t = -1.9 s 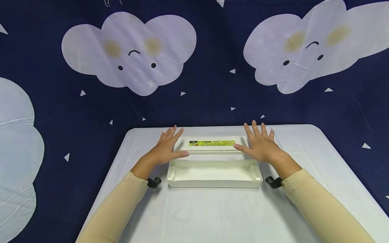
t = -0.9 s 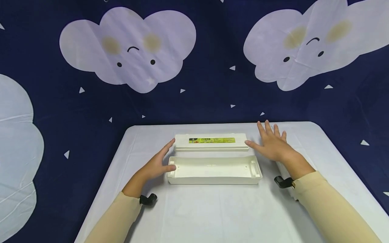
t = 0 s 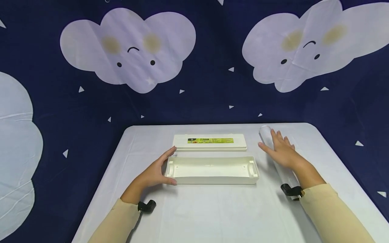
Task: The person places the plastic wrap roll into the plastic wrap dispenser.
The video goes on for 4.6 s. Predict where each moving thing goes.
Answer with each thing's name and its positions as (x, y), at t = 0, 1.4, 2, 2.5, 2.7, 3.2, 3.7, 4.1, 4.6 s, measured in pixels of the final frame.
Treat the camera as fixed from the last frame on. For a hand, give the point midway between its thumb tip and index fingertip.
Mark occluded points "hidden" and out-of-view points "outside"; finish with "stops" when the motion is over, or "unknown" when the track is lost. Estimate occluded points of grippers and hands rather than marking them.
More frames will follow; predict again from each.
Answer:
roll of clear plastic wrap: (278, 163) (278, 163) (278, 163) (278, 163) (278, 163) (278, 163) (279, 160) (276, 160) (275, 154)
right hand: (268, 136) (278, 149) (278, 151) (278, 152) (278, 153) (278, 154) (279, 154) (279, 154) (278, 148)

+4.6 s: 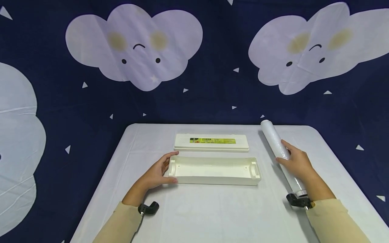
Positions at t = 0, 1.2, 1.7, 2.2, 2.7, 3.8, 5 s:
roll of clear plastic wrap: (282, 156) (276, 145) (273, 144) (268, 143) (264, 142) (253, 146) (243, 155)
right hand: (281, 149) (274, 139) (270, 138) (264, 138) (262, 137) (250, 142) (242, 154)

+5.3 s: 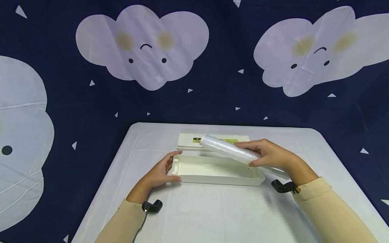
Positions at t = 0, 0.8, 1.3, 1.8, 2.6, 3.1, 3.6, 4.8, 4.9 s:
roll of clear plastic wrap: (244, 156) (235, 160) (228, 163) (222, 166) (218, 166) stops
right hand: (243, 156) (234, 161) (229, 163) (224, 166) (219, 166) (217, 167) stops

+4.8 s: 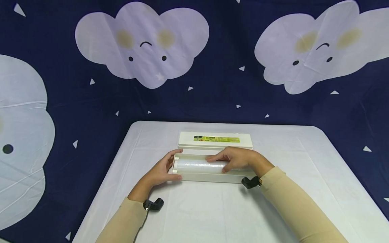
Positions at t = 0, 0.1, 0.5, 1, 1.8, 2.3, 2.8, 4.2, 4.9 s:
right hand: (215, 168) (216, 168) (215, 167) (219, 164) (228, 161) (237, 156) (245, 155) (255, 164) (256, 168)

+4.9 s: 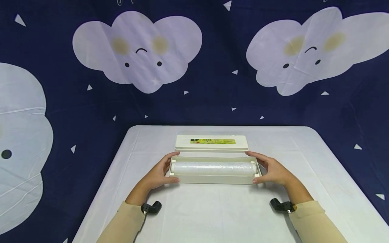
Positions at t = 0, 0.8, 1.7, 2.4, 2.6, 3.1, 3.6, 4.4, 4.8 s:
left hand: (179, 167) (179, 167) (176, 162) (166, 134) (168, 133) (177, 136) (182, 138) (184, 143) (184, 144)

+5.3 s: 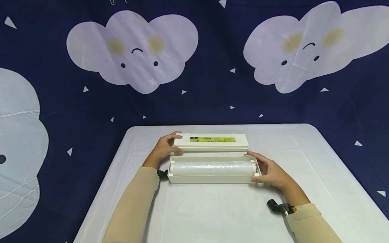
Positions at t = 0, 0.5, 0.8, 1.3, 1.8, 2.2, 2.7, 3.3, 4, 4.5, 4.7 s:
right hand: (250, 166) (250, 166) (250, 166) (250, 166) (250, 166) (250, 166) (250, 166) (250, 166) (253, 161) (254, 152) (253, 150)

